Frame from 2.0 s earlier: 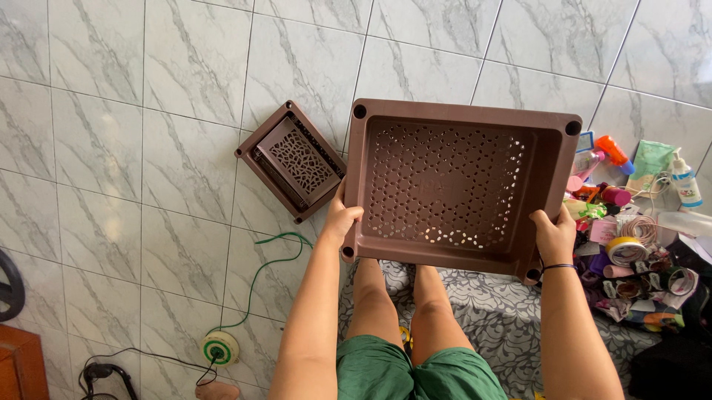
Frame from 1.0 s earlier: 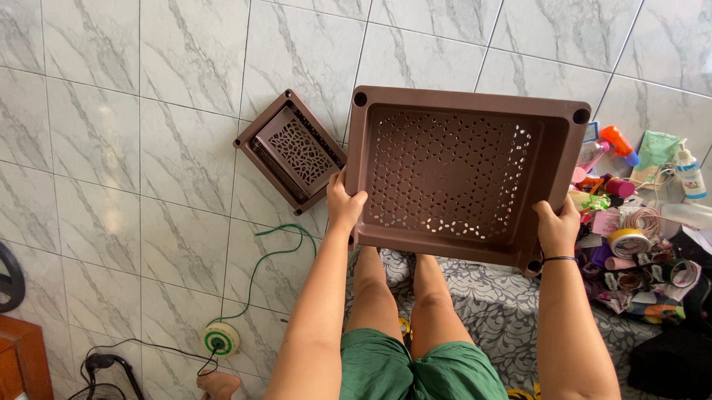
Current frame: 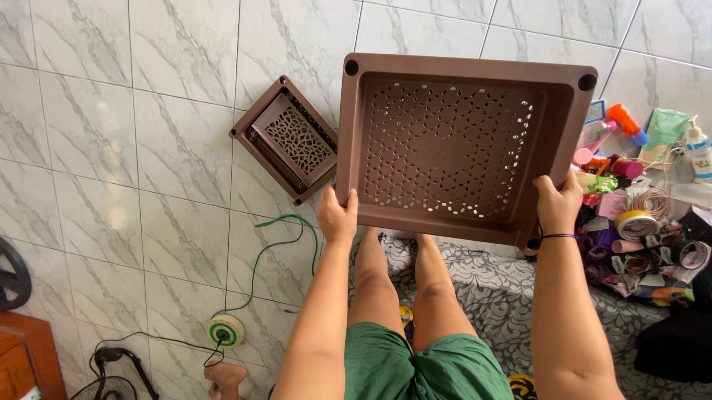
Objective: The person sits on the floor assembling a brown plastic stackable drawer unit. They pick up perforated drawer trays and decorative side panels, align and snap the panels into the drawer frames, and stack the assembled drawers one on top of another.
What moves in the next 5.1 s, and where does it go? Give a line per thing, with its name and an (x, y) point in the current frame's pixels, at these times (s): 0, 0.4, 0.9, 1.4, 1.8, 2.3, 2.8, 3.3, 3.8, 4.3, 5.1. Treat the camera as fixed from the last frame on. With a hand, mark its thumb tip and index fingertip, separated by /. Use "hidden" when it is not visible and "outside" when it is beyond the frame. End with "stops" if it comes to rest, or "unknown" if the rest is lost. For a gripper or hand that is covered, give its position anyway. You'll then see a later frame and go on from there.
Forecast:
brown plastic tiered rack: (456, 150) (435, 95) (413, 85) (408, 84) (406, 82) (420, 58) (430, 40) stops
brown lattice side panel: (296, 137) (296, 137) (296, 137) (296, 137) (296, 137) (296, 137) (296, 137) (296, 137) (223, 114) (173, 156) (388, 290)
left hand: (353, 190)/(339, 187) (340, 132)/(316, 113) (468, 203)/(454, 178) (469, 213)/(453, 186) (464, 205)/(456, 188) (462, 180)/(456, 154) (326, 196)/(314, 186) (308, 174)/(298, 170) (303, 150)/(287, 160) (292, 165)/(281, 166) (379, 136)/(378, 123)
right hand: (542, 177)/(545, 168) (509, 136)/(520, 122) (477, 166)/(483, 145) (472, 166)/(480, 147) (470, 169)/(479, 148) (473, 140)/(481, 129) (370, 176)/(370, 154) (339, 162)/(341, 147) (316, 150)/(318, 126) (314, 179)/(315, 153) (408, 184)/(417, 154)

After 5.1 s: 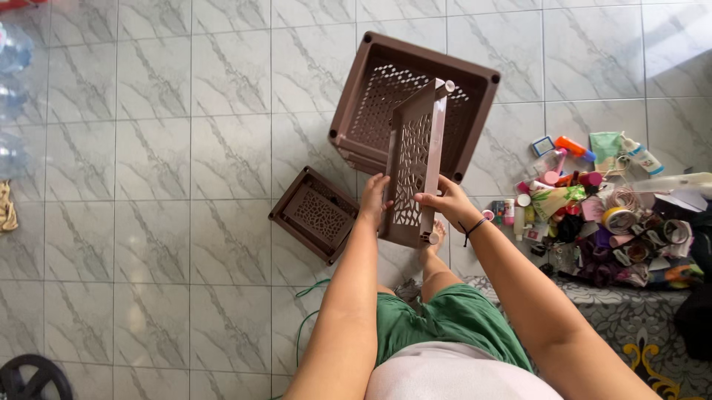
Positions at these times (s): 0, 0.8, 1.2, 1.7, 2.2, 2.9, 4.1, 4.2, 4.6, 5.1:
brown lattice side panel: (416, 161) (506, 117) (501, 116) (501, 115) (500, 115) (500, 118) (510, 119) (508, 118) (496, 119) (495, 118)
left hand: (388, 174)/(385, 170) (475, 185)/(475, 175) (469, 182)/(473, 172) (471, 179)/(473, 177) (472, 180)/(474, 179) (477, 182)/(478, 181) (488, 191)/(492, 187) (487, 190)/(492, 186) (466, 187)/(470, 186) (467, 188)/(470, 189)
right hand: (417, 196)/(418, 180) (478, 152)/(483, 144) (475, 153)/(480, 146) (482, 144)/(487, 139) (484, 141)/(490, 138) (486, 142)/(491, 140) (504, 147)/(502, 142) (502, 146)/(501, 142) (486, 139)/(492, 140) (480, 142)/(490, 145)

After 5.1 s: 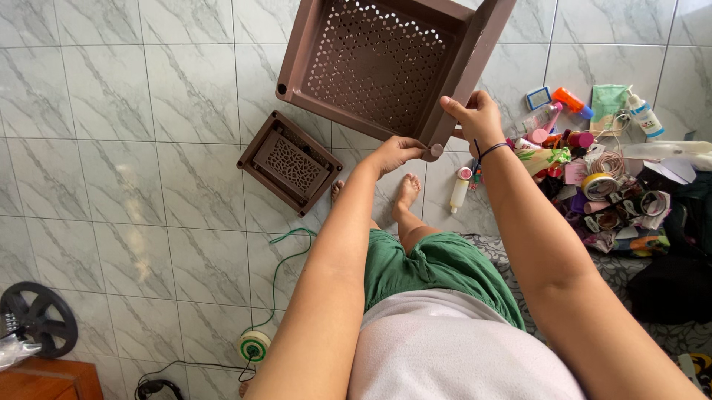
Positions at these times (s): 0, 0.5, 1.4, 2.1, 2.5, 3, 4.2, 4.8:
brown plastic tiered rack: (375, 59) (375, 59) (410, 42) (422, 41) stops
brown lattice side panel: (464, 69) (463, 71) (522, 3) (529, 3) stops
brown lattice side panel: (291, 163) (291, 163) (291, 163) (291, 163) (291, 163) (290, 163) (279, 157) (295, 97)
left hand: (427, 151)/(433, 150) (437, 139)/(436, 147) (366, 127)/(348, 114) (317, 189)/(311, 184) (291, 202)/(287, 200) (296, 176)/(283, 178) (271, 183)/(267, 168) (303, 125)/(295, 111)
right hand: (446, 98)/(458, 101) (443, 100)/(455, 104) (524, 23)/outside (349, 186)/(340, 181) (337, 184)/(335, 178) (314, 165)/(312, 154) (337, 165)/(333, 154) (308, 146)/(312, 126)

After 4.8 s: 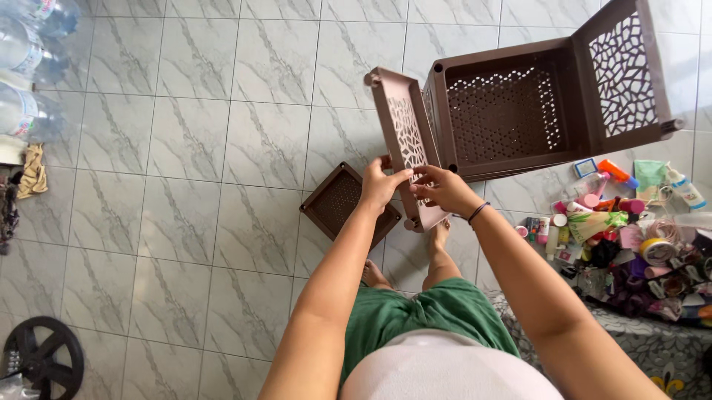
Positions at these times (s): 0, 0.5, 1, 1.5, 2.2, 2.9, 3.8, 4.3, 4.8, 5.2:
brown lattice side panel: (407, 144) (458, 106) (464, 98) (460, 99) (456, 96) stops
left hand: (410, 170)/(398, 158) (458, 128)/(455, 120) (464, 136)/(466, 115) (460, 135)/(463, 115) (460, 133)/(461, 116) (459, 144)/(454, 121) (452, 137)/(442, 124) (396, 177)/(392, 191) (373, 211)/(364, 205) (327, 246)/(320, 241)
right hand: (413, 188)/(413, 172) (471, 153)/(464, 137) (475, 138)/(468, 126) (473, 136)/(467, 125) (471, 137)/(466, 125) (463, 143)/(459, 131) (451, 145)/(451, 133) (441, 157)/(457, 161) (419, 212)/(400, 192) (414, 241)/(419, 230)

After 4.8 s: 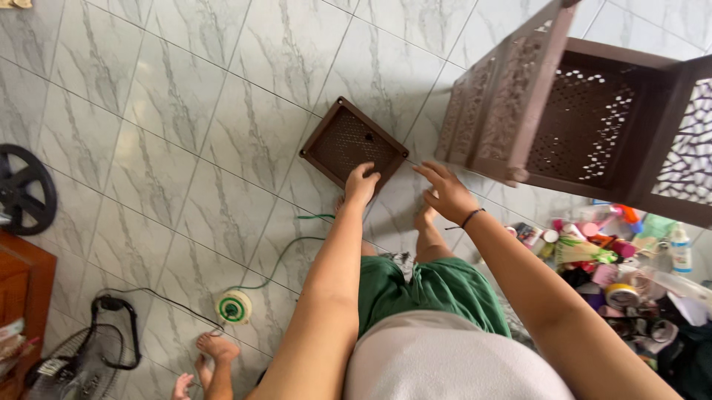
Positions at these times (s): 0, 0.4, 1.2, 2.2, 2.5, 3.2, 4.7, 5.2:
brown perforated tray: (354, 147) (354, 147) (359, 156) (362, 183) (368, 179) (508, 159) (624, 124) (621, 114)
left hand: (380, 172)/(372, 161) (321, 185)/(316, 178) (331, 156)/(312, 137) (300, 180)/(292, 180) (287, 157)/(281, 164) (402, 116)/(392, 94) (518, 96)/(503, 75) (516, 90)/(498, 71)
right hand: (427, 195)/(416, 167) (409, 212)/(418, 202) (379, 180)/(400, 174) (422, 202)/(441, 185) (440, 196)/(468, 174) (614, 206)/(666, 181) outside outside

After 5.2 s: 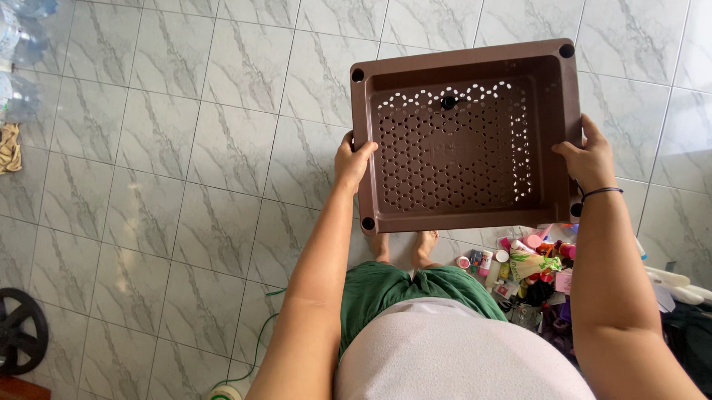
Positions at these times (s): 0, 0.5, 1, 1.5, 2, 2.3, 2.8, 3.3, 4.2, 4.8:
brown plastic tiered rack: hidden hidden hidden hidden hidden hidden hidden hidden (443, 149) (401, 134)
brown perforated tray: (464, 141) (465, 144) (464, 142) (467, 145) (467, 162) (473, 163) (468, 159) (465, 153) (452, 137) (410, 126)
left hand: (373, 145)/(363, 133) (373, 151)/(363, 138) (373, 148)/(362, 133) (356, 119)/(352, 122) (357, 88)/(365, 88) (363, 88)/(370, 88) (364, 84)/(367, 83) (374, 173)/(347, 155) (359, 137)/(337, 113) (495, 209)/(486, 161)
right hand: (558, 148)/(580, 115) (555, 149)/(575, 113) (557, 152)/(578, 114) (560, 157)/(580, 117) (561, 178)/(576, 138) (566, 181)/(585, 141) (562, 179)/(580, 140) (557, 170)/(577, 132) (531, 166)/(535, 159) (476, 176)/(492, 168)

